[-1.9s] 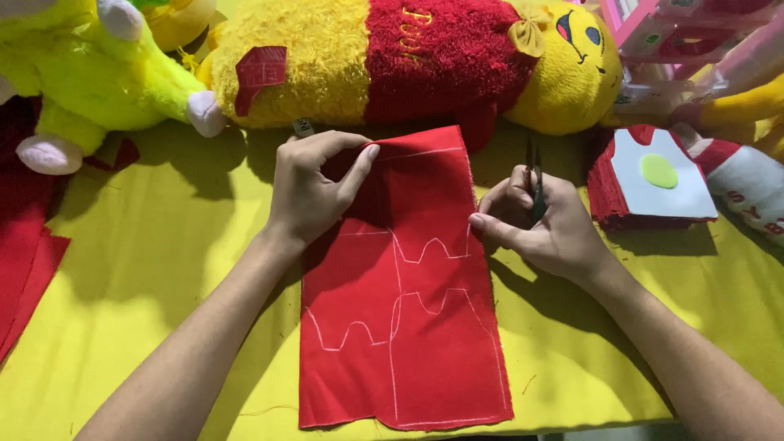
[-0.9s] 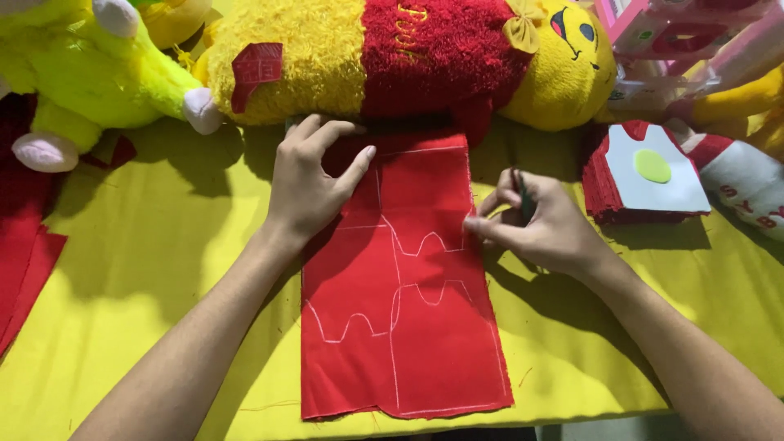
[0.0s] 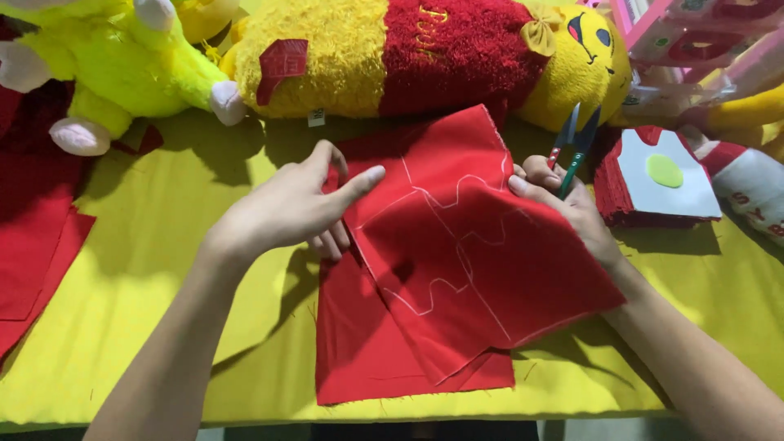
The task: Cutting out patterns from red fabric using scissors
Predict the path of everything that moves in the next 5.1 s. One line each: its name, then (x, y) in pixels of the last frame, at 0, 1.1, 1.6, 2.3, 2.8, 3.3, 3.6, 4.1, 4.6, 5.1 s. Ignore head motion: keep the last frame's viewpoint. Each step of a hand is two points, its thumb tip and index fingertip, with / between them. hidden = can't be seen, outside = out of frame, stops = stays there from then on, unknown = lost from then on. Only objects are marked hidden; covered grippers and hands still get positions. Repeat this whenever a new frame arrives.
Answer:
red fabric with white pattern outlines: (459, 243) (431, 232) (434, 203) (441, 226) (439, 231) (430, 233) (428, 229) (429, 212) (454, 194) (424, 175)
thread snips with green and red handles: (571, 154) (533, 171) (551, 163) (561, 151) (556, 158) (559, 157) (545, 169) (565, 156) (598, 147) (550, 161)
left hand: (371, 176)/(341, 186) (380, 203)/(403, 180) (403, 192)/(423, 182) (398, 201)/(377, 111) (386, 194)/(363, 105) (376, 187)/(365, 107) (372, 173)/(331, 93) (389, 193)/(295, 91) (423, 254)/(430, 184) (377, 192)/(399, 185)
right hand: (517, 183)/(553, 185) (470, 210)/(512, 203) (486, 201)/(530, 190) (504, 184)/(544, 190) (498, 197)/(539, 196) (499, 201)/(543, 199) (487, 217)/(536, 206) (502, 190)/(544, 191) (523, 176)/(565, 188) (491, 211)/(489, 177)

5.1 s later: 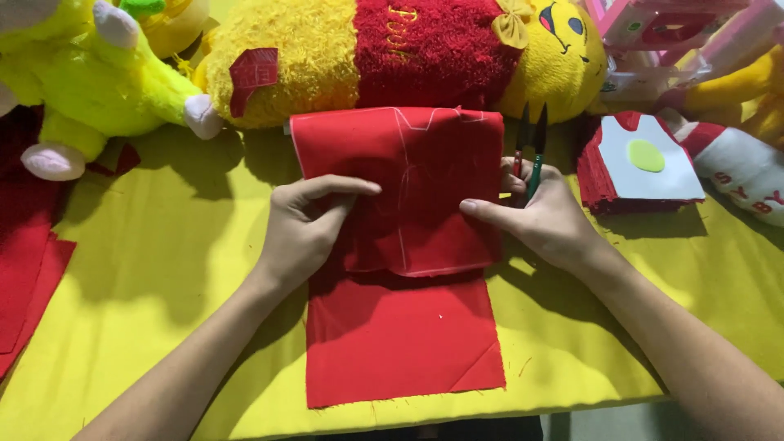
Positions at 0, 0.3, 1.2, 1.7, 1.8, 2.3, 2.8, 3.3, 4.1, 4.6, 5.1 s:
red fabric with white pattern outlines: (402, 178) (405, 172) (414, 162) (421, 154) (417, 155) (390, 141) (401, 141) (383, 127) (390, 135) stops
thread snips with green and red handles: (529, 157) (537, 151) (538, 152) (547, 156) (541, 154) (526, 163) (512, 182) (467, 234) (462, 242) stops
left hand: (355, 198)/(376, 189) (379, 211)/(385, 175) (431, 318)/(419, 266) (428, 282)/(412, 195) (436, 292)/(437, 209) (390, 216)/(394, 171) (408, 233)/(399, 172) (400, 224)/(375, 144) (411, 247)/(387, 151) stops
right hand: (473, 210)/(470, 176) (469, 196)/(523, 191) (481, 195)/(474, 169) (499, 193)/(482, 162) (495, 199)/(479, 164) (476, 211)/(510, 201) (473, 207)/(471, 195) (486, 240)/(463, 252) (470, 252)/(468, 274) (471, 248)/(479, 280) (473, 252)/(451, 250)

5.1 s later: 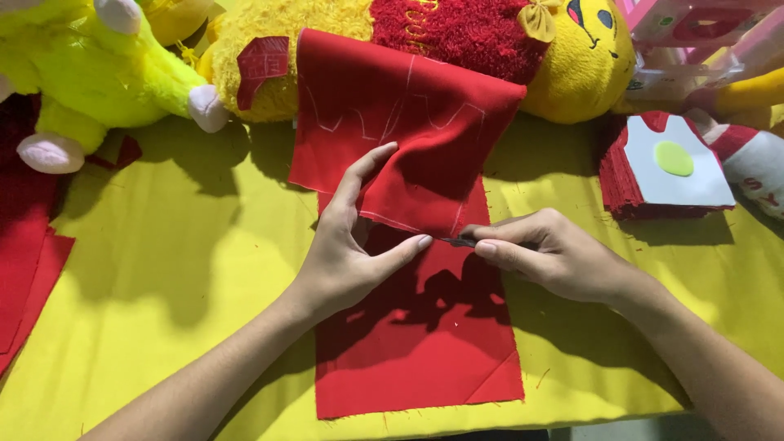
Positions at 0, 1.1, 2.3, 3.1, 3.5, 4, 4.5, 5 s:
red fabric with white pattern outlines: (402, 126) (403, 127) (419, 158) (421, 159) (426, 132) (425, 125) (426, 131) (431, 131)
thread snips with green and red handles: (472, 243) (469, 241) (525, 202) (525, 125) (482, 241) (464, 240) (469, 234) (461, 237)
left hand: (423, 244)/(393, 147) (422, 243)/(392, 146) (404, 219)/(400, 165) (407, 220)/(415, 190) (403, 220)/(395, 144) (409, 220)/(388, 139) (407, 216)/(388, 141) (411, 228)/(392, 147)
right hand: (485, 254)/(462, 251) (485, 254)/(484, 272) (483, 227)/(516, 234) (483, 140)/(504, 144) (470, 252)/(466, 261) (481, 244)/(466, 269) (487, 246)/(455, 247) (471, 248)/(471, 282)

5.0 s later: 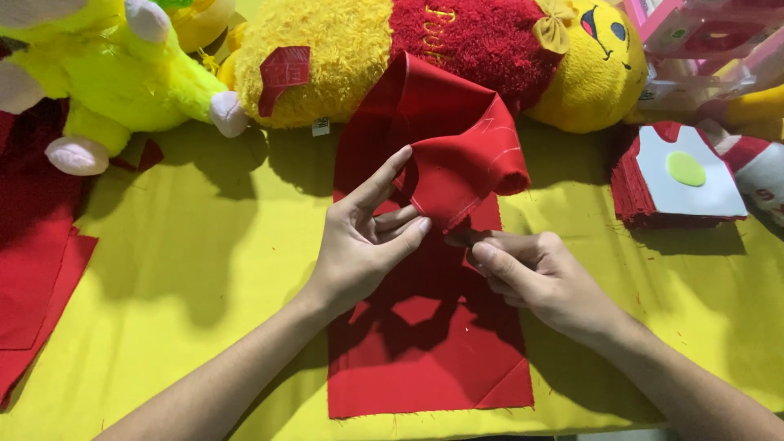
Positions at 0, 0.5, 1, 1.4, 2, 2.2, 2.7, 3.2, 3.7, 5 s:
red fabric with white pattern outlines: (443, 137) (443, 138) (440, 136) (440, 136) (438, 135) (439, 135) (441, 136) (441, 138) (449, 163) (449, 164)
thread snips with green and red handles: (472, 243) (469, 241) (467, 240) (465, 238) (465, 239) (464, 240) (466, 242) (466, 242) hidden (518, 213)
left hand: (422, 233)/(404, 153) (423, 235)/(407, 157) (424, 232)/(406, 156) (424, 232)/(403, 155) (422, 233)/(401, 152) (420, 232)/(401, 151) (417, 232)/(403, 151) (418, 237)/(404, 153) (415, 220)/(407, 247) (430, 254)/(424, 246)
right hand: (482, 253)/(482, 288) (477, 255)/(487, 292) (475, 255)/(478, 288) (475, 255)/(472, 285) (474, 256)/(475, 288) (476, 256)/(480, 292) (476, 260)/(476, 293) (475, 259)/(472, 286) (475, 250)/(500, 297) (522, 206)/(513, 218)

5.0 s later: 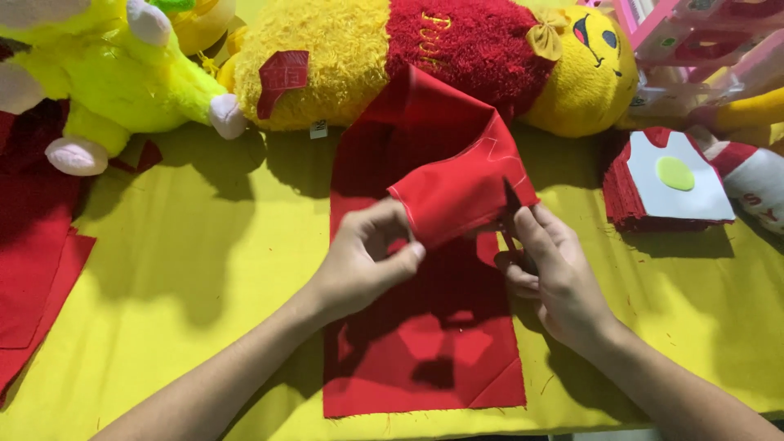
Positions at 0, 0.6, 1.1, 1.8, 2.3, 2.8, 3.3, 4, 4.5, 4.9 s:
red fabric with white pattern outlines: (447, 165) (436, 165) (441, 183) (438, 160) (405, 159) (409, 150) (415, 147) (415, 150) stops
thread snips with green and red handles: (514, 214) (546, 207) (563, 185) (557, 162) (449, 238) (451, 239) (458, 231) (459, 231) (457, 231) (456, 236)
left hand: (428, 255)/(422, 247) (347, 159)/(295, 170) (409, 215)/(375, 147) (421, 227)/(429, 199) (404, 194)/(384, 177) (396, 195)/(371, 152) (408, 205)/(377, 155) (408, 206)/(341, 130) (411, 213)/(344, 134) (408, 213)/(342, 135)
right hand: (518, 207)/(509, 219) (517, 220)/(535, 226) (523, 191)/(524, 192) (531, 166)/(531, 166) (473, 230)/(462, 287) (472, 230)/(476, 286) (476, 230)/(475, 280) (477, 234)/(473, 282) (474, 243)/(466, 274) (470, 245)/(440, 261)

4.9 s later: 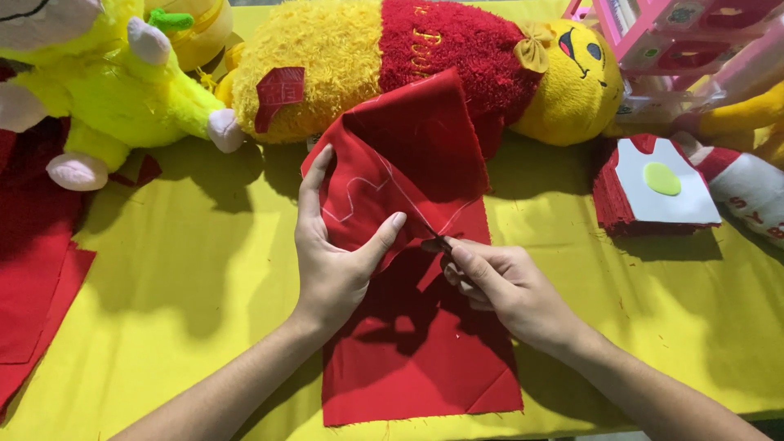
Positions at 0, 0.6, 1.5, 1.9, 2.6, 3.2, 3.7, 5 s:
red fabric with white pattern outlines: (398, 163) (391, 167) (391, 170) (389, 171) stops
left hand: (399, 223)/(334, 150) (398, 222)/(332, 149) (399, 222)/(333, 150) (398, 221)/(331, 148) (395, 220)/(327, 149) (396, 220)/(328, 151) (392, 215)/(321, 148) (387, 217)/(317, 146)
right hand: (460, 253)/(431, 269) (462, 250)/(434, 267) (466, 244)/(458, 282) (465, 245)/(453, 280) (466, 247)/(459, 283) (462, 251)/(441, 272) (466, 250)/(429, 260) (465, 248)/(459, 283)

